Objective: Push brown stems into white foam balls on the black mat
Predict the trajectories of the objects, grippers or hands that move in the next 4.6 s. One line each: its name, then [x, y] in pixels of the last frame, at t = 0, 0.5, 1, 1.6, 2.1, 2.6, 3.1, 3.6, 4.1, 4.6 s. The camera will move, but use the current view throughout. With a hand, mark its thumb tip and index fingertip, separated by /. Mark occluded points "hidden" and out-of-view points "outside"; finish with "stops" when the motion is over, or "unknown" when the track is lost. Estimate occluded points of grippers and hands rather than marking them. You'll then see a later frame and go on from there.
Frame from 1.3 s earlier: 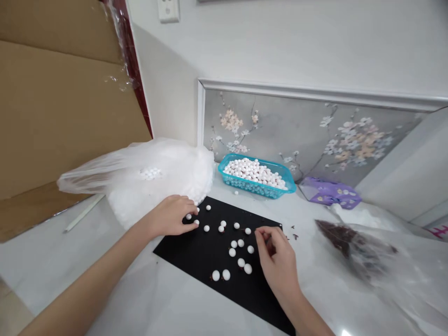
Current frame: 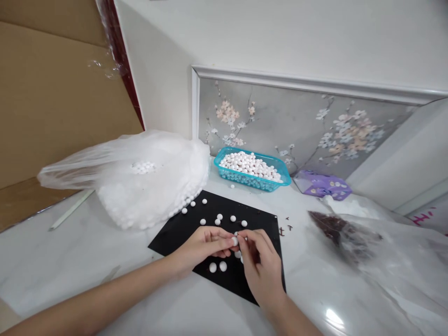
white foam ball: [234, 241] [233, 240] [231, 236] [230, 236] [230, 238] [230, 238] [231, 237] [231, 237] [227, 233] [225, 245]
left hand: [236, 241]/[238, 244] [235, 240]/[236, 241] [233, 237]/[233, 239] [233, 238]/[233, 240] [233, 240]/[233, 240] [233, 240]/[232, 240] [234, 240]/[233, 240] [234, 239]/[233, 240] [230, 234]/[228, 237] [225, 250]/[232, 248]
right hand: [243, 240]/[237, 239] [242, 240]/[236, 239] [235, 243]/[233, 234] [235, 243]/[230, 236] [235, 244]/[229, 240] [235, 244]/[229, 240] [236, 244]/[229, 241] [236, 244]/[229, 239] [257, 240]/[255, 238] [265, 218]/[264, 215]

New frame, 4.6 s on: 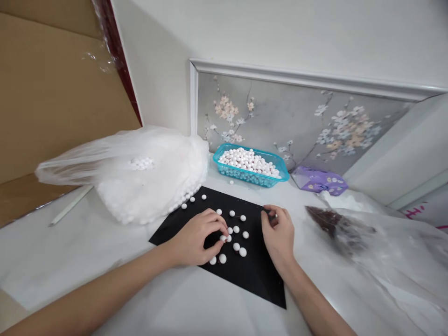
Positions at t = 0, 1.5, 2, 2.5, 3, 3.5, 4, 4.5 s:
bunch of white foam balls with stems: [233, 239] [233, 239] [230, 238] [230, 239] [225, 236] [219, 235] [216, 230] [209, 224]
left hand: [224, 243]/[230, 241] [208, 213]/[211, 197] [225, 260]/[232, 219] [228, 272]/[230, 213] [227, 262]/[225, 208] [215, 211]/[219, 199] [204, 207]/[213, 202] [201, 203]/[210, 197]
right hand: [263, 213]/[262, 210] [263, 211]/[263, 215] [247, 210]/[238, 206] [237, 215]/[227, 209] [229, 222]/[221, 212] [207, 251]/[215, 215] [207, 234]/[211, 227] [202, 229]/[210, 223]

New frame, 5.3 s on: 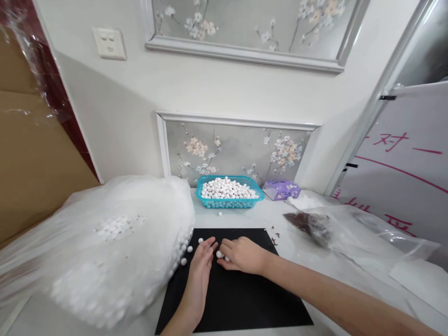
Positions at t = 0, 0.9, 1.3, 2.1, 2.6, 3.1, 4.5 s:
bunch of white foam balls with stems: [223, 255] [225, 254] [235, 176] hidden hidden hidden hidden
small bunch of white foam balls with stems: hidden hidden [246, 259] [240, 261] [224, 264] [236, 193] hidden
clear plastic bag of brown stems: [335, 231] [335, 231] [335, 231] [335, 231] [335, 231] [335, 231] [347, 228]
left hand: [211, 246]/[213, 239] [211, 247]/[216, 240] [213, 246]/[218, 240] [204, 244]/[213, 236] [199, 243]/[207, 234] [199, 243]/[207, 234] [197, 241]/[208, 231]
right hand: [219, 262]/[225, 254] [222, 257]/[229, 253] [230, 180]/[233, 177] [231, 281]/[233, 248] [219, 264]/[222, 260] [232, 195]/[235, 194] [428, 227]/[401, 237]

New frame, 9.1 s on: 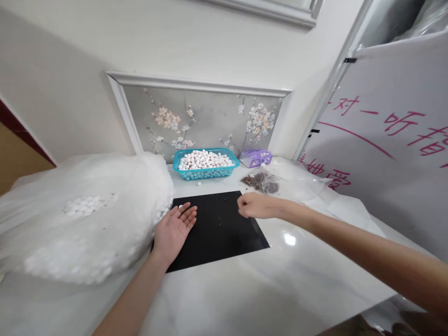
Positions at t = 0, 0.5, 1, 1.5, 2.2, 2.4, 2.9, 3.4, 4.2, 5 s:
handful of brown stems: [242, 206] [227, 206] [232, 207] [234, 203] stops
white foam ball: hidden hidden [173, 214] [173, 213] [203, 225] [201, 223] [203, 223] [208, 222] [221, 227] [221, 226]
small brown stem: hidden hidden hidden hidden hidden hidden [222, 226] [226, 217] [226, 217] [222, 222]
left hand: [179, 209]/[188, 204] [179, 209]/[189, 204] [179, 214]/[182, 208] [176, 224]/[179, 216] [203, 226]/[208, 223] [201, 225]/[205, 224] [202, 226]/[206, 224] [210, 224]/[210, 224] [223, 225]/[220, 225] [223, 224]/[223, 228]
right hand: [245, 213]/[248, 215] [225, 209]/[226, 207] [239, 207]/[235, 204] [239, 213]/[236, 218] [234, 217]/[232, 221] [232, 223]/[228, 227] [227, 225]/[223, 228] [230, 218]/[226, 221] [229, 219]/[228, 211] [227, 228]/[224, 223]

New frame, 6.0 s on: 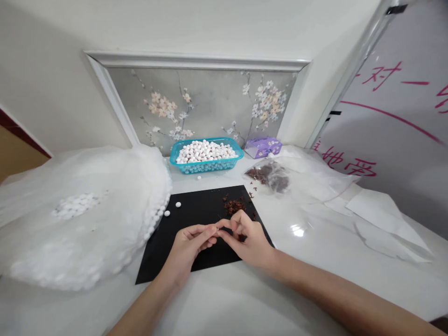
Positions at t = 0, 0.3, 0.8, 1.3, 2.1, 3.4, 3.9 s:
white foam ball: [216, 230] [216, 227] [216, 226] [216, 230] [200, 218] stops
white foam ball: [167, 213] [167, 213] [167, 213] [167, 213] [167, 214] [215, 230] [216, 232]
left hand: [217, 228]/[219, 230] [217, 230]/[218, 226] [217, 227]/[218, 226] [215, 232]/[216, 232] [167, 214]/[169, 207] [213, 228]/[215, 244] [214, 229]/[211, 249]
right hand: [222, 232]/[237, 233] [221, 232]/[233, 231] [222, 230]/[218, 226] [224, 232]/[219, 226] [229, 222]/[228, 226] [218, 229]/[224, 235] [218, 230]/[225, 233]

